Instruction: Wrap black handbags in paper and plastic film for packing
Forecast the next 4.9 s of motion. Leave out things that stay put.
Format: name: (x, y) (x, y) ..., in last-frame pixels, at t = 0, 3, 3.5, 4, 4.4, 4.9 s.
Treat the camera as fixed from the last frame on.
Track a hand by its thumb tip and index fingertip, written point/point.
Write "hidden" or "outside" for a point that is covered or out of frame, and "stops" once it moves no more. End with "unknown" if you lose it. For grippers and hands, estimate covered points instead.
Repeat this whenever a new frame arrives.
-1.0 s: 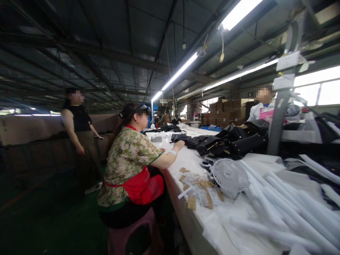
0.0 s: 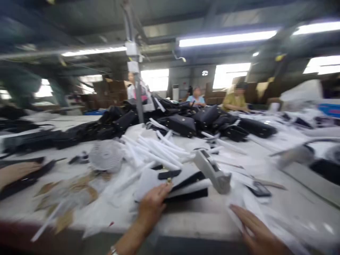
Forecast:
black handbag with white paper wrap: (170, 184) (175, 166) (171, 166) (174, 174) (175, 178) (173, 185)
clear plastic film strip: (237, 209) hidden (199, 213) (195, 228) (188, 239) (188, 232)
left hand: (161, 201)/(174, 186) (160, 191)/(159, 168) (154, 185)/(158, 167) (158, 189)/(163, 171) (160, 191)/(168, 174) (160, 200)/(175, 186)

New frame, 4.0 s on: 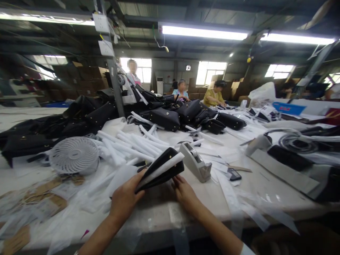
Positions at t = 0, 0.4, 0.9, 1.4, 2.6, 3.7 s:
black handbag with white paper wrap: (157, 171) (158, 175) (156, 182) (156, 186) (154, 188) (153, 184)
clear plastic film strip: (177, 221) (170, 234) (171, 227) (177, 235) (179, 238) (179, 224)
left hand: (138, 189)/(144, 169) (141, 191)/(150, 172) (141, 200)/(157, 183) (141, 203)/(157, 187) (144, 206)/(159, 196) (166, 208)/(164, 194)
right hand: (172, 188)/(169, 178) (161, 200)/(161, 188) (168, 213)/(169, 204) (174, 214)/(169, 207) (184, 230)/(177, 216) (186, 199)/(177, 193)

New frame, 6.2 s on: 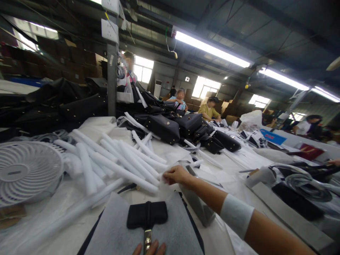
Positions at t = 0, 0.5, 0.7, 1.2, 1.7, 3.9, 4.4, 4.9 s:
black handbag with white paper wrap: hidden hidden hidden (141, 244) (140, 248) (147, 231) (144, 237) (142, 240)
clear plastic film strip: (166, 189) (170, 183) (173, 189) (177, 230) (176, 240) (178, 234) (179, 239) (177, 251)
right hand: (162, 175)/(163, 179) (171, 160)/(169, 161) (179, 170)/(173, 170) outside outside (177, 213)/(166, 202) (173, 216)/(171, 212) (177, 229)/(172, 224)

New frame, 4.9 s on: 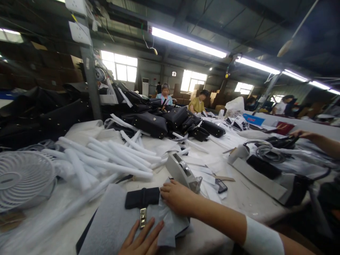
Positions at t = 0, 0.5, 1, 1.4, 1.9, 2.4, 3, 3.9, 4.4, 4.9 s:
black handbag with white paper wrap: (135, 216) (137, 220) (139, 222) (140, 225) (142, 223) (139, 222) (138, 221) (137, 218) (137, 219) (138, 221)
clear plastic film strip: (166, 218) (167, 209) (172, 219) (172, 218) (173, 219) (168, 210) (170, 207) (168, 210) (168, 211) (168, 219)
left hand: (155, 249)/(159, 239) (144, 250)/(163, 226) (156, 239)/(169, 228) (159, 242)/(168, 227) (158, 241)/(167, 227) (158, 240)/(167, 226) (161, 234)/(165, 222) (158, 249)/(170, 232) stops
right hand: (164, 202)/(161, 200) (177, 246)/(167, 222) (178, 241)/(167, 217) (180, 237)/(175, 237) (187, 237)/(176, 233) (173, 233)/(171, 227) (174, 227)/(172, 224) (181, 234)/(172, 228) outside outside

